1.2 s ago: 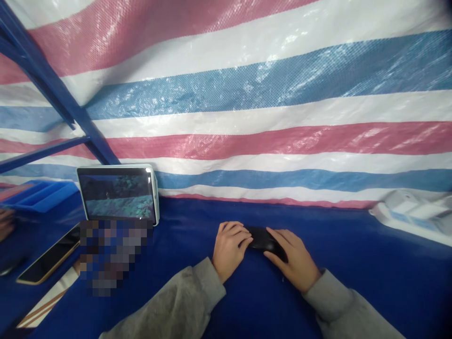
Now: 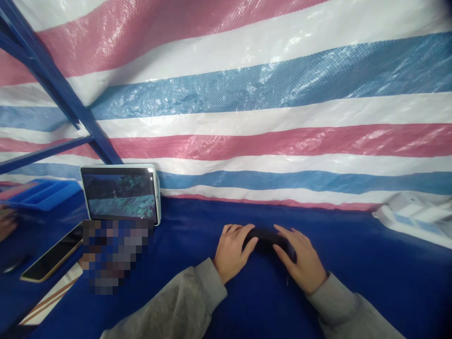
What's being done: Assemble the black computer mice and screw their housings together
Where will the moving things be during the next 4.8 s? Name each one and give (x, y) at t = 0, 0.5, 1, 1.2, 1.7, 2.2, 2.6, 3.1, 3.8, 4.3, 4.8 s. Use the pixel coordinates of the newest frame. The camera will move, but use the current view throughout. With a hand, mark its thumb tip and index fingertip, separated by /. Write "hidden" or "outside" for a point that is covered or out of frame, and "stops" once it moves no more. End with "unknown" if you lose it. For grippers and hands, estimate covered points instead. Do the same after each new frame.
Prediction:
black mouse top shell: (269, 239) (270, 247) (266, 248) (267, 248) (267, 248) (269, 249) (268, 248) (268, 248) (268, 247) (281, 246) (283, 247)
black mouse base: (269, 237) (270, 243) (266, 245) (267, 245) (267, 245) (269, 246) (268, 245) (268, 246) (268, 244) (281, 243) (283, 245)
small red-handled screwdriver: (287, 280) (290, 259) (294, 232) (293, 236) (295, 229) (291, 231) (291, 235) (293, 236) (294, 231) (307, 234) (308, 234)
left hand: (256, 240)/(257, 228) (266, 256)/(271, 238) (267, 258)/(274, 246) (268, 259)/(275, 247) (268, 259)/(275, 247) (269, 259)/(275, 247) (269, 260)/(275, 247) (268, 259)/(275, 246) (266, 258)/(275, 246) (267, 257)/(287, 245) (272, 254)/(283, 247)
right hand: (277, 246)/(273, 228) (286, 240)/(286, 231) (295, 230)/(308, 212) (293, 237)/(298, 222) (288, 227)/(295, 215) (288, 225)/(291, 217) (295, 232)/(298, 221) (294, 233)/(308, 219) (293, 232)/(303, 215) (308, 234)/(318, 214) (308, 233)/(321, 216)

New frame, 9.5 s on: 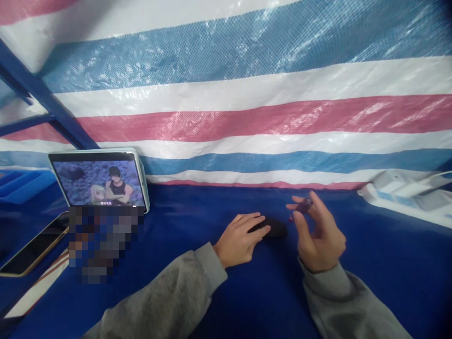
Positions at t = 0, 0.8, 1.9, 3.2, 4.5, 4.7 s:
black mouse top shell: (270, 230) (263, 218) (255, 230) (256, 221) stops
black mouse base: (270, 227) (264, 222) (255, 238) (256, 228) stops
small red-handled screwdriver: (295, 216) (295, 215) (281, 261) stops
left hand: (259, 236)/(272, 230) (253, 231)/(264, 216) (247, 219)/(254, 216) (244, 221)/(250, 217) (242, 220)/(247, 224) (241, 219)/(247, 224)
right hand: (295, 215)/(312, 194) (299, 206)/(311, 193) (267, 223)/(269, 211) (259, 227)/(259, 214) stops

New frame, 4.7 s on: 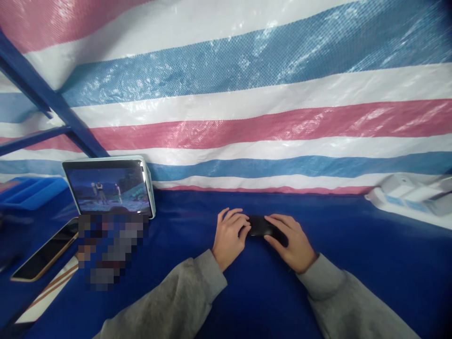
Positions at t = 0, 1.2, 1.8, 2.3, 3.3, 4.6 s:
black mouse base: (263, 233) (264, 233) (265, 223) (264, 223) (261, 229) (263, 240)
small red-handled screwdriver: (289, 268) (289, 268) (289, 268) hidden (289, 229) hidden
left hand: (246, 225)/(252, 229) (258, 235)/(258, 219) (252, 225)/(255, 213) (262, 236)/(266, 219) (259, 236)/(261, 218) (257, 243)/(259, 218)

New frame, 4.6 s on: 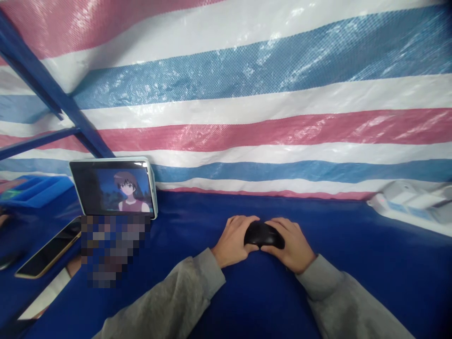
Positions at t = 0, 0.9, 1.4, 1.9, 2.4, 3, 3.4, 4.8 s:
black mouse top shell: (264, 234) (256, 218) (258, 217) (258, 211) stops
black mouse base: (264, 244) (256, 238) (257, 240) (264, 239) stops
green and orange circuit board: hidden (255, 236) (256, 236) (266, 225) (267, 222) (266, 221) (269, 224) (265, 222)
left hand: (258, 247)/(261, 221) (243, 218)/(245, 213) (247, 237)/(250, 226) (258, 229)/(261, 219) (261, 228)/(263, 217) stops
right hand: (261, 244)/(264, 225) (275, 226)/(269, 211) (274, 228)/(267, 218) (281, 225)/(276, 216) (275, 229)/(273, 212) stops

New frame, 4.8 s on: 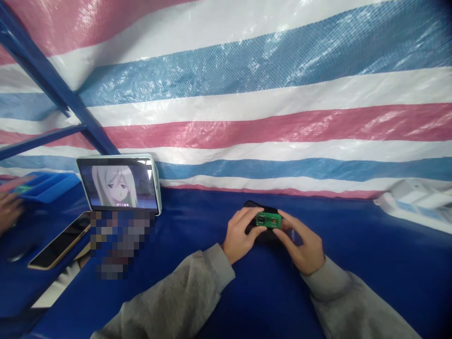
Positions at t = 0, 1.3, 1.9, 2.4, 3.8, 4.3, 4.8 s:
green and orange circuit board: (268, 219) (270, 219) (270, 221) (272, 222) (263, 233) stops
left hand: (267, 227)/(265, 212) (263, 224)/(265, 210) (263, 225)/(265, 211) (271, 232)/(267, 211) (261, 233)/(257, 228) (262, 236)/(257, 231) (264, 234)/(260, 226)
right hand: (278, 229)/(279, 212) (279, 228)/(280, 212) (279, 229)/(279, 214) (285, 228)/(279, 234) (287, 223)/(281, 214) (284, 224)/(278, 216) (281, 225)/(277, 221)

